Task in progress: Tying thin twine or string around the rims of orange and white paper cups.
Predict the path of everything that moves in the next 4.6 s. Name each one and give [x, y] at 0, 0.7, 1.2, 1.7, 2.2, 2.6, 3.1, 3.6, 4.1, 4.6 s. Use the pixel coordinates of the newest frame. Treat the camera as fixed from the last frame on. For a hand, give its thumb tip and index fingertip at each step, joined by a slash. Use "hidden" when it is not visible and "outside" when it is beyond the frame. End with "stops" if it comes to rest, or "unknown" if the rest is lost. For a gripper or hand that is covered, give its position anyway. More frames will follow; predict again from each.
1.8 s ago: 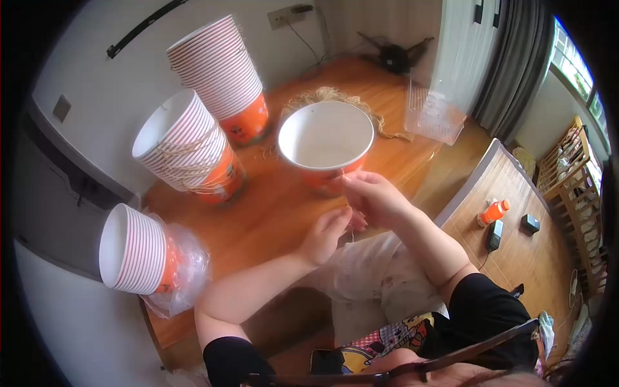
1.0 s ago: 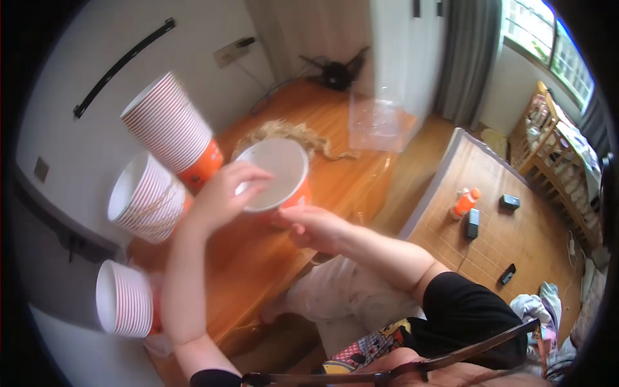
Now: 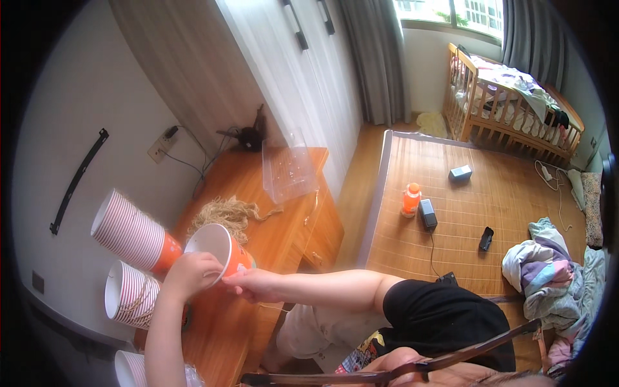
piece of thin twine: [221, 279] [209, 283] [234, 283] [244, 288] [247, 289] [246, 290] stops
left hand: [218, 275]/[218, 272] [181, 275]/[181, 269] [251, 318]/[240, 305] [247, 292]/[248, 288] [244, 298]/[251, 295] [242, 297]/[248, 295] [242, 299]/[247, 296] [255, 306]/[249, 297] [258, 304]/[252, 295] [254, 307]/[252, 291]
right hand: [224, 277]/[222, 286] [230, 286]/[230, 291] [242, 288]/[247, 294] [262, 307]/[267, 306] [267, 298]/[264, 289] [265, 290]/[259, 279] [264, 289]/[259, 285] [262, 299]/[259, 295] [266, 309]/[264, 306] [263, 306]/[259, 302]

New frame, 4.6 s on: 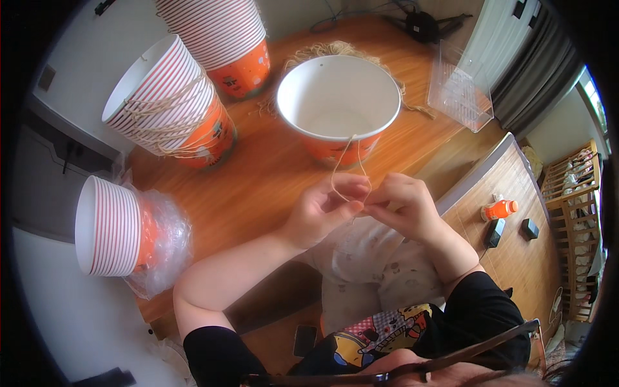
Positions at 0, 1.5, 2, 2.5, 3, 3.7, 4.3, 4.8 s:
piece of thin twine: [351, 178] [356, 180] [357, 184] [355, 182] [355, 181] [355, 182] [366, 189] [364, 197]
left hand: [356, 205]/[361, 181] [346, 204]/[349, 200] [355, 221]/[353, 212] [353, 218]/[349, 209] [353, 220]/[350, 214] [351, 217]/[349, 209] [362, 244]/[368, 223] [362, 253]/[357, 232]
right hand: [366, 211]/[367, 204] [374, 206]/[374, 201] [372, 211]/[372, 207] [378, 211]/[381, 204] [369, 215]/[376, 208] [369, 216]/[375, 210] [377, 228]/[388, 220] [377, 236]/[391, 233]

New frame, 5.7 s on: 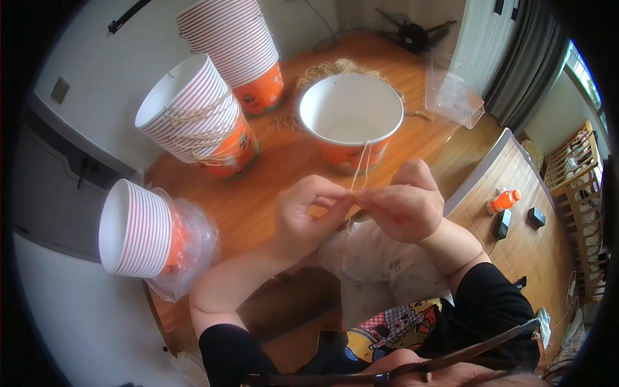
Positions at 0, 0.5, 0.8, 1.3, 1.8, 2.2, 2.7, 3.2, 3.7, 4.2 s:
left hand: [342, 201]/[344, 195] [339, 192]/[341, 187] [329, 193]/[332, 186] [333, 193]/[337, 186] [333, 191]/[337, 186] [334, 193]/[338, 185] [326, 190]/[336, 177] [326, 190]/[332, 188] [330, 191]/[330, 187] [332, 195]/[336, 187]
right hand: [362, 204]/[374, 194] [351, 197]/[362, 183] [344, 195]/[353, 179] [348, 198]/[350, 191] [349, 195]/[347, 183] [353, 186]/[362, 177] [354, 193]/[350, 183] [352, 195]/[349, 183] [352, 197]/[350, 185] [352, 195]/[382, 169]

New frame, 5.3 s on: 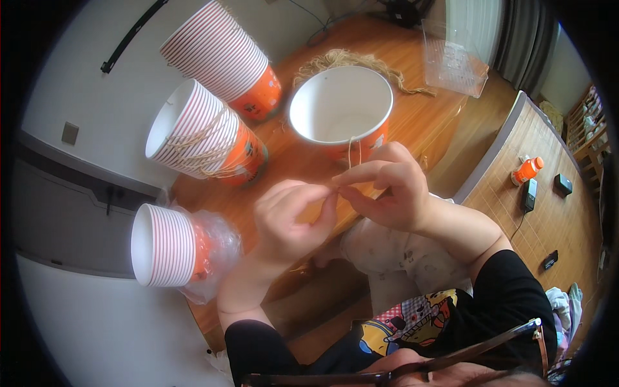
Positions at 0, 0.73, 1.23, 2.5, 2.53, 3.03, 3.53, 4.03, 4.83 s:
piece of thin twine: [354, 163] [352, 164] [352, 166] [353, 164] [353, 164] [352, 164] [351, 164] [351, 165] [367, 170]
left hand: [327, 193]/[327, 190] [327, 191]/[327, 186] [332, 193]/[332, 190] [334, 195]/[331, 192] [334, 195]/[331, 192] [329, 191]/[329, 189] [330, 191]/[329, 190] [329, 192]/[330, 190] [366, 184]/[369, 173]
right hand: [347, 193]/[344, 181] [348, 192]/[350, 180] [353, 186]/[359, 181] [355, 190]/[371, 181] [355, 189]/[371, 181] [354, 187]/[378, 171] [353, 192]/[376, 172] [352, 187]/[374, 168] [391, 168]/[398, 161]

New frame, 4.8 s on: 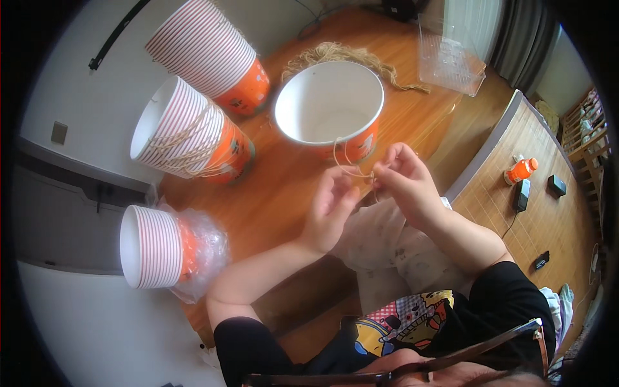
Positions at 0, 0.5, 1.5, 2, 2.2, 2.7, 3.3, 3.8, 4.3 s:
piece of thin twine: [354, 171] [358, 173] [359, 170] [351, 171] [350, 172] [362, 169] [365, 164] [364, 163] [363, 174]
left hand: [353, 186]/[356, 174] [363, 188]/[368, 178] [369, 187]/[372, 182] [361, 183]/[364, 182] [359, 182]/[364, 181] [369, 194]/[377, 193] [370, 202]/[379, 205] [366, 198]/[375, 202] [356, 193]/[369, 193]
right hand: [379, 170]/[387, 162] [378, 173]/[383, 169] [379, 180]/[385, 179] [380, 183]/[388, 180] [379, 183]/[385, 179] [363, 183]/[354, 182] [362, 170]/[351, 176] [364, 168]/[358, 171] [371, 204]/[372, 196]

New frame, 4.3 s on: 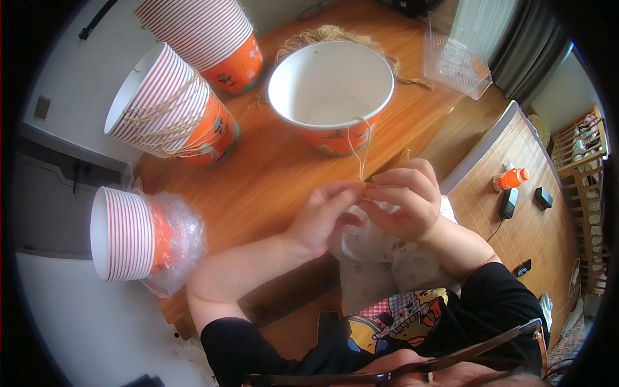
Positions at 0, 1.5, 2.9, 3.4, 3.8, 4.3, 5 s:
piece of thin twine: [362, 166] [353, 170] [358, 170] [357, 175] [359, 176] [359, 179] [365, 180]
left hand: [352, 186]/[365, 187] [360, 189]/[356, 187] [355, 191]/[359, 190] [362, 203]/[365, 204] [363, 213]/[366, 205] [365, 220]/[371, 208] [361, 215]/[369, 214]
right hand: [368, 200]/[372, 192] [382, 177]/[377, 185] [381, 198]/[381, 189] [370, 214]/[380, 200] [372, 210]/[382, 196] [379, 208]/[386, 193] [382, 227]/[391, 220]

